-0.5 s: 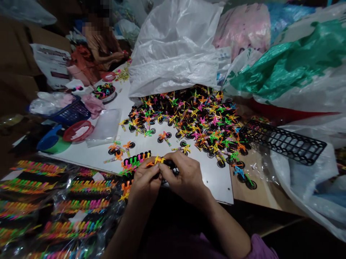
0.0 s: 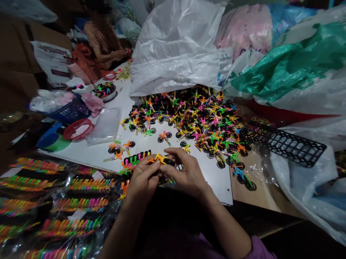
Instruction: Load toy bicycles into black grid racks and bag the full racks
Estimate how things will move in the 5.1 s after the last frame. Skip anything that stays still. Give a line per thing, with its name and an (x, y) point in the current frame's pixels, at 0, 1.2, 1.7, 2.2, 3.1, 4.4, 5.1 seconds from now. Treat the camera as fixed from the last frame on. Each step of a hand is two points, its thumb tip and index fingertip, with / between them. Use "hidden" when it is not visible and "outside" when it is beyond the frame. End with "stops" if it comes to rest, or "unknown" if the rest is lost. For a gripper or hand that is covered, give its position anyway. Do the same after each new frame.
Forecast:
orange and pink toy bicycle: (165, 137) (165, 137) (165, 137) (165, 137) (163, 143) (174, 156) (160, 161)
left hand: (161, 161)/(159, 157) (160, 161)/(160, 156) (155, 160)/(153, 152) (155, 161)/(155, 157) (154, 163)/(154, 156) (157, 158)/(157, 152) (170, 164)/(164, 160)
right hand: (165, 166)/(165, 157) (164, 164)/(158, 161) (158, 162)/(157, 159) (157, 163)/(156, 159) (162, 151)/(166, 149) (171, 167)/(176, 168) (163, 180)/(166, 177)

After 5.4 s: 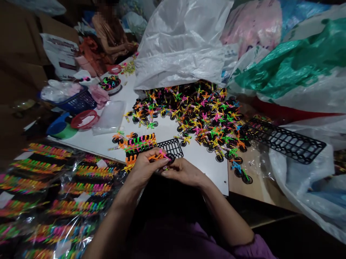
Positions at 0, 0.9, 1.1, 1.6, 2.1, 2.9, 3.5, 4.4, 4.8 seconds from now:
yellow toy bicycle: (185, 140) (185, 140) (185, 140) (187, 143) (189, 146) (172, 143) (159, 146) hidden hidden
yellow and green toy bicycle: hidden hidden hidden hidden hidden hidden hidden (176, 116) (178, 124)
left hand: (168, 159)/(166, 156) (158, 163)/(158, 156) (159, 161)/(160, 155) (156, 168)/(159, 165) (159, 150)/(158, 147) (157, 148)/(160, 147) (161, 149)/(161, 143) (145, 139)/(148, 135) (158, 145)/(159, 144)
right hand: (163, 173)/(159, 176) (164, 162)/(160, 161) (162, 162)/(159, 160) (177, 138)/(176, 136) (191, 157)/(189, 156) (169, 151)/(165, 149) (162, 151)/(159, 149) (175, 122)/(175, 121) (180, 133)/(178, 133)

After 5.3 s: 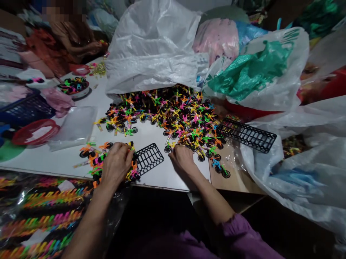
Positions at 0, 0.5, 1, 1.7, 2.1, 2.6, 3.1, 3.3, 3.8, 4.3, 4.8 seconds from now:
yellow and green toy bicycle: (172, 147) (148, 157) (143, 165) (138, 161) (137, 163) (135, 163) hidden hidden hidden hidden hidden
orange toy bicycle with green trim: hidden hidden hidden hidden hidden hidden (170, 132) (169, 140) (155, 136) (139, 150) (133, 147)
left hand: (134, 149)/(133, 147) (136, 150)/(136, 148) (135, 154)/(134, 148) (140, 169)/(142, 169) (140, 171)/(143, 168) (139, 173)/(142, 169) (133, 151)/(132, 152) (134, 154)/(134, 154) (134, 154)/(139, 152) (138, 152)/(137, 144) (136, 151)/(139, 150)
right hand: (172, 152)/(176, 151) (155, 162)/(151, 160) (151, 170)/(144, 168) (143, 169)/(141, 167) (144, 171)/(140, 155) (142, 174)/(137, 158) (167, 143)/(165, 144) (170, 152)/(167, 152) (155, 144)/(158, 143) (144, 156)/(138, 155) (142, 156)/(139, 155)

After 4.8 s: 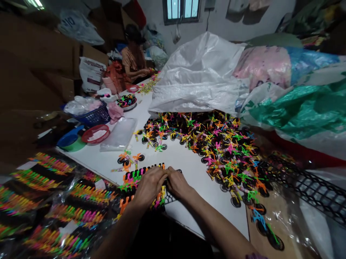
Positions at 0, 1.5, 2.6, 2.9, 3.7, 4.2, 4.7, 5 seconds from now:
green toy bicycle: (161, 147) (178, 174) (162, 179) (164, 180) hidden hidden hidden hidden
yellow toy bicycle with green handlebar: hidden hidden hidden hidden (159, 144) (180, 150) (173, 158) (169, 163)
left hand: (167, 175)/(170, 175) (182, 169)/(178, 157) (168, 187)/(169, 181) (164, 189)/(168, 184) (156, 196)/(164, 189) (162, 190)/(166, 184) (166, 167)/(168, 165) (168, 168)/(170, 163)
right hand: (169, 179)/(165, 177) (177, 181)/(180, 177) (168, 188)/(164, 185) (165, 189)/(163, 187) (159, 147)/(160, 147) (181, 158)/(184, 158) unknown

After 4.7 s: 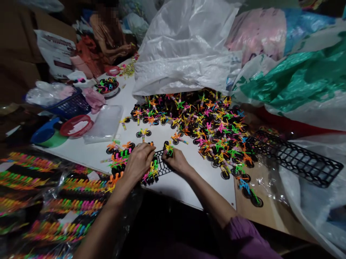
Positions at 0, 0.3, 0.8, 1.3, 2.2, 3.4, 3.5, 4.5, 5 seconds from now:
yellow toy bicycle with green handlebar: (163, 141) (159, 147) (158, 146) (158, 148) (156, 147) (159, 150) (159, 150) hidden hidden
left hand: (155, 150)/(158, 148) (158, 151)/(160, 146) (160, 148)/(159, 144) (155, 149)/(157, 141) (152, 150)/(155, 140) (160, 154)/(162, 153) (160, 153)/(162, 152) (159, 150)/(160, 149) unknown

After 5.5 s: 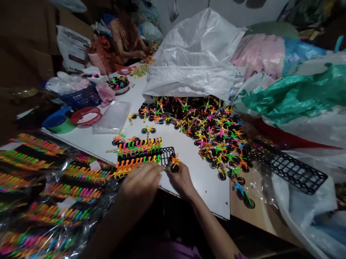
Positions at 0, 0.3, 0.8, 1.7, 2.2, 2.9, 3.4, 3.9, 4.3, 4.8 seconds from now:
orange and blue toy bicycle: hidden hidden hidden hidden (157, 125) (166, 134) (162, 143) (161, 142) (161, 144) hidden
right hand: (168, 165)/(168, 164) (166, 165)/(165, 166) (169, 169)/(164, 166) (169, 146)/(167, 147) (159, 129)/(159, 127) (168, 140)/(168, 139) (163, 149)/(160, 147) (162, 149)/(159, 148) (160, 144)/(160, 148) (154, 137)/(154, 138)

